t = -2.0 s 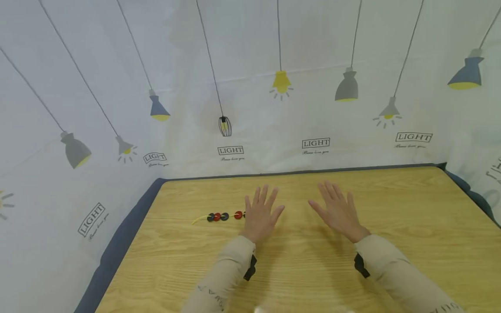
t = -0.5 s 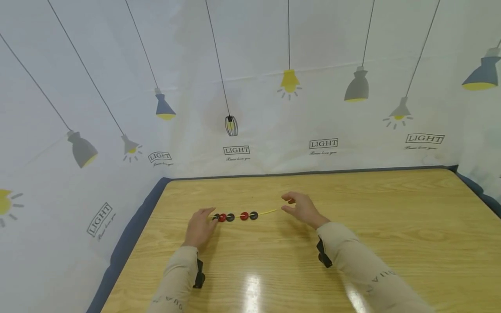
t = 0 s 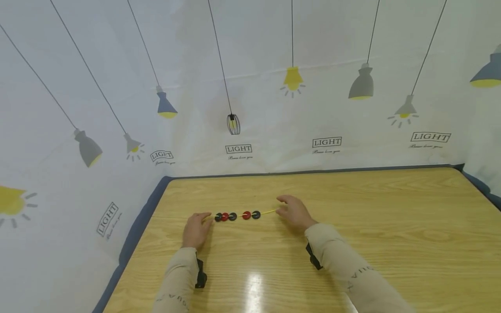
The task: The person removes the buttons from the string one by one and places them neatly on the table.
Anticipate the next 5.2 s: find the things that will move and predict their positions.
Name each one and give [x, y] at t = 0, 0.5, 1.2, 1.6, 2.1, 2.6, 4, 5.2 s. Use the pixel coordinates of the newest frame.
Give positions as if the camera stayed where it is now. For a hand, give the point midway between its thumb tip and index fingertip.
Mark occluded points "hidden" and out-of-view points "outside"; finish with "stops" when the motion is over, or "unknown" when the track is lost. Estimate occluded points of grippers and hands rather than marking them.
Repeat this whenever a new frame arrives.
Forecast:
yellow string with threaded buttons: [240, 216] [241, 216] [240, 216] [240, 215] [241, 216] [243, 217] [279, 225] [311, 228]
black button: [218, 217] [219, 217] [218, 217] [219, 217] [220, 218] [221, 219] [254, 227] [285, 228]
red button: [225, 217] [225, 216] [225, 217] [225, 216] [226, 217] [227, 218] [261, 226] [291, 228]
left hand: [214, 213] [213, 217] [212, 218] [212, 218] [211, 219] [212, 219] [243, 223] [272, 225]
right hand: [277, 202] [276, 205] [272, 209] [272, 210] [274, 211] [277, 210] [315, 218] [348, 224]

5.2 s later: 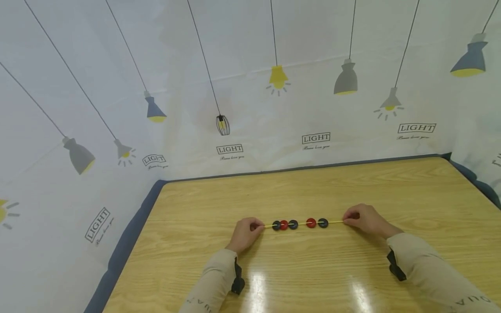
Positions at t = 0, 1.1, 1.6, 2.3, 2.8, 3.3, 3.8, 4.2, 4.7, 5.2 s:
left hand: [264, 223] [266, 224] [266, 222] [269, 225] [272, 221] [278, 222] [278, 223] [277, 222] stops
right hand: [339, 218] [342, 219] [341, 219] [342, 220] [343, 215] [309, 213] [288, 216] [283, 219] [282, 221] [279, 222]

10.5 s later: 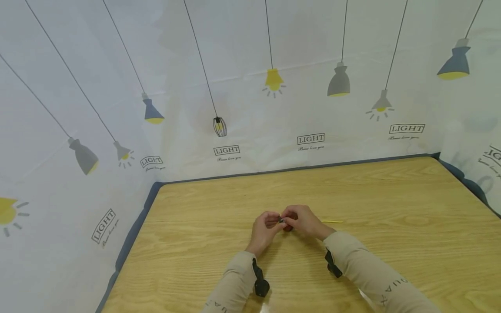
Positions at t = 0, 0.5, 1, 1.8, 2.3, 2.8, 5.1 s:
black button: [280, 220] [270, 218] [262, 219] [242, 220] [236, 224] stops
left hand: [281, 216] [273, 216] [265, 216] [247, 217] [241, 220] [242, 221] [278, 220]

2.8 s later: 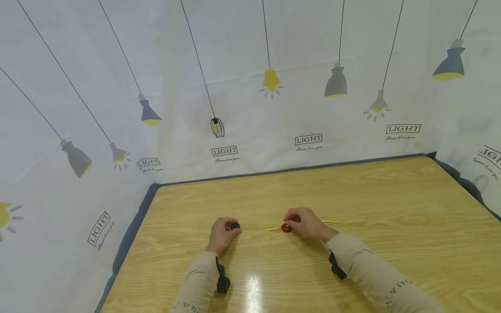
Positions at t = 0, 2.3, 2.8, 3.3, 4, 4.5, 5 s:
left hand: [240, 222] [277, 221] [281, 221] [281, 221] [279, 219] [277, 219] [275, 220]

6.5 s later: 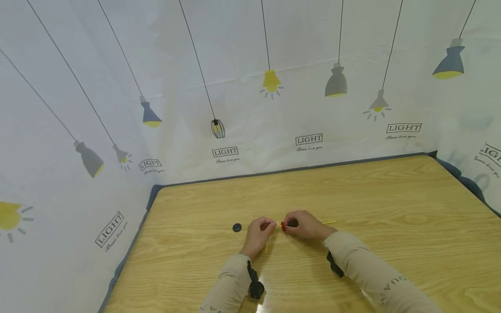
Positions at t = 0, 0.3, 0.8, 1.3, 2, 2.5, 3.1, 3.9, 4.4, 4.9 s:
red button: [283, 225] [284, 224] [283, 223] [282, 224] [283, 223] [283, 223] [282, 221] [281, 221] [267, 221] [256, 221]

